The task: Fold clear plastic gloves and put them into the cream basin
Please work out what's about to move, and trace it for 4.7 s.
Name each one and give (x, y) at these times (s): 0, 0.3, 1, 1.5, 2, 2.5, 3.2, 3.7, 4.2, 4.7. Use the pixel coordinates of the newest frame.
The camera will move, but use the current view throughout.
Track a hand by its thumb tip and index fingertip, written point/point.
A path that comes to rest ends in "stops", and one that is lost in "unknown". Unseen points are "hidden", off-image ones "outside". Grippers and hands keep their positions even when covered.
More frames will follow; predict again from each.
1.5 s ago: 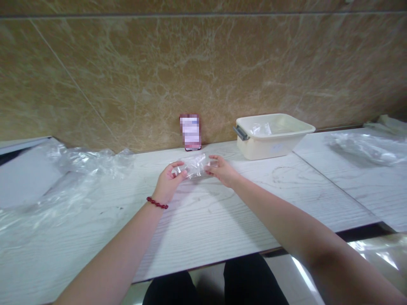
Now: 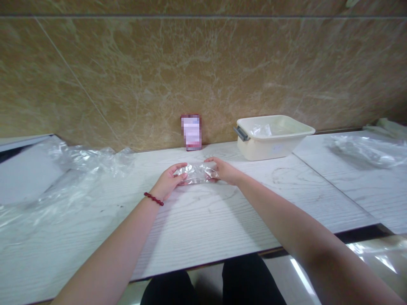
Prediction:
clear plastic glove: (197, 173) (197, 171) (193, 169) (195, 171) (196, 171) (195, 170) (198, 164) (195, 172) (196, 175) (223, 140)
left hand: (189, 175)/(187, 165) (188, 175)/(186, 164) (187, 177)/(184, 160) (187, 179)/(185, 161) (186, 177)/(187, 163) (186, 178)/(184, 163) (192, 174)/(183, 161) (186, 169)/(182, 159) (194, 176)/(192, 165) (192, 171)/(191, 159)
right hand: (206, 175)/(204, 163) (207, 173)/(203, 158) (210, 175)/(202, 164) (207, 177)/(202, 164) (209, 177)/(203, 161) (209, 177)/(205, 159) (197, 170)/(194, 175) (201, 168)/(204, 169) (203, 168)/(206, 172) (231, 139)/(232, 140)

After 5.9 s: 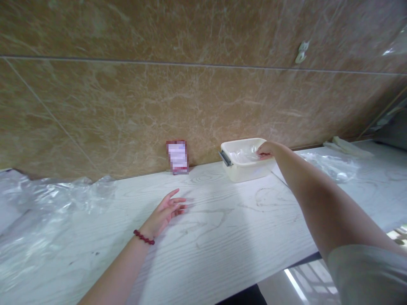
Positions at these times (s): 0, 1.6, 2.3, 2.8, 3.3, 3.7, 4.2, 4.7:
left hand: (179, 203)/(179, 190) (179, 204)/(182, 196) (179, 205)/(182, 196) (180, 206)/(182, 198) (180, 205)/(183, 199) (177, 204)/(180, 199) (113, 227)/(115, 214) (39, 270)/(38, 245)
right hand: (255, 154)/(258, 155) (256, 162)/(247, 152) (261, 148)/(263, 153) (210, 172)/(209, 172) (181, 202)/(176, 198) (183, 200)/(180, 201) stops

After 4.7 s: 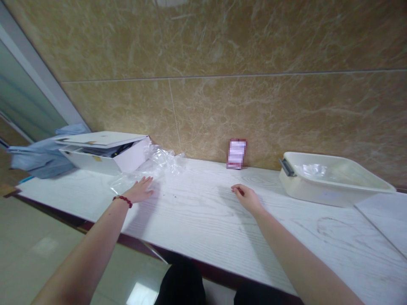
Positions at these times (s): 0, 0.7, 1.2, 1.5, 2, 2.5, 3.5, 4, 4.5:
clear plastic glove: (146, 176) (150, 179) (174, 186) (200, 189) (225, 199) (230, 192) (226, 195) (225, 194) (227, 187)
left hand: (152, 191)/(152, 178) (159, 188)/(161, 190) (188, 191)/(183, 196) (201, 175)/(201, 182) (219, 173)/(221, 183) (217, 188)/(218, 181) (209, 179)/(214, 183) (211, 179)/(218, 179) (215, 179)/(216, 176)
right hand: (235, 189)/(232, 189) (235, 190)/(232, 189) (234, 190)/(231, 190) (231, 192)/(227, 192) (234, 189)/(235, 190) (248, 181)/(248, 184) (257, 179)/(258, 181) (219, 215)/(221, 190) (239, 193)/(235, 190)

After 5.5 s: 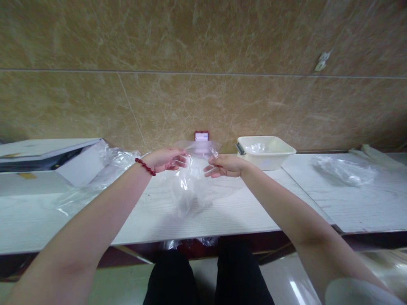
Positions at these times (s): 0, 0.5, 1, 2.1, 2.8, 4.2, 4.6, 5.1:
clear plastic glove: (194, 178) (200, 155) (202, 167) (203, 189) (200, 191) (202, 187) (201, 188) (199, 189)
left hand: (186, 152)/(189, 157) (188, 140)/(191, 141) (189, 167)/(192, 163) (201, 200)/(204, 196) (223, 215)/(217, 199) (221, 214)/(217, 198) (206, 201)/(207, 195) (197, 205)/(196, 193)
right hand: (209, 161)/(210, 163) (211, 145)/(211, 147) (217, 166)/(214, 164) (216, 188)/(210, 184) (202, 189)/(196, 184) (212, 169)/(213, 162) (205, 191)/(204, 182) (204, 197)/(205, 186)

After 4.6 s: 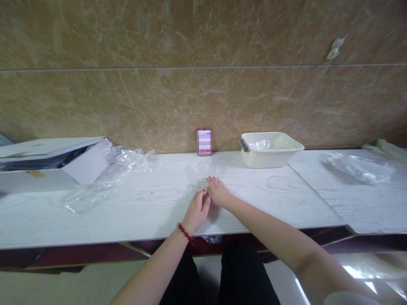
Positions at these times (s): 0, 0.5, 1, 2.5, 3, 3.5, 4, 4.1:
left hand: (209, 200)/(210, 193) (200, 203)/(198, 191) (181, 194)/(175, 185) (203, 191)/(206, 179) (199, 175)/(198, 167) (204, 173)/(206, 166) (204, 169)/(204, 162) (205, 168)/(204, 162)
right hand: (208, 189)/(206, 179) (206, 195)/(208, 184) (206, 195)/(208, 184) (203, 199)/(208, 183) stops

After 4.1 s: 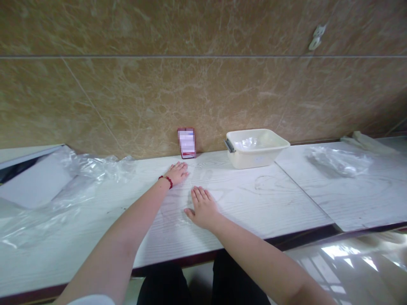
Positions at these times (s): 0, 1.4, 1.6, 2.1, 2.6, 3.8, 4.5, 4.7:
left hand: (189, 173)/(188, 166) (154, 178)/(155, 176) (154, 181)/(152, 184) (158, 181)/(157, 185) (157, 182)/(155, 182) (166, 186)/(167, 182) (160, 182)/(161, 178) (160, 183)/(159, 181)
right hand: (186, 209)/(193, 190) (190, 198)/(193, 188) (184, 189)/(183, 183) (178, 201)/(171, 195) (175, 201)/(177, 200) (171, 206)/(175, 205) (164, 220)/(163, 199) (164, 219)/(164, 199)

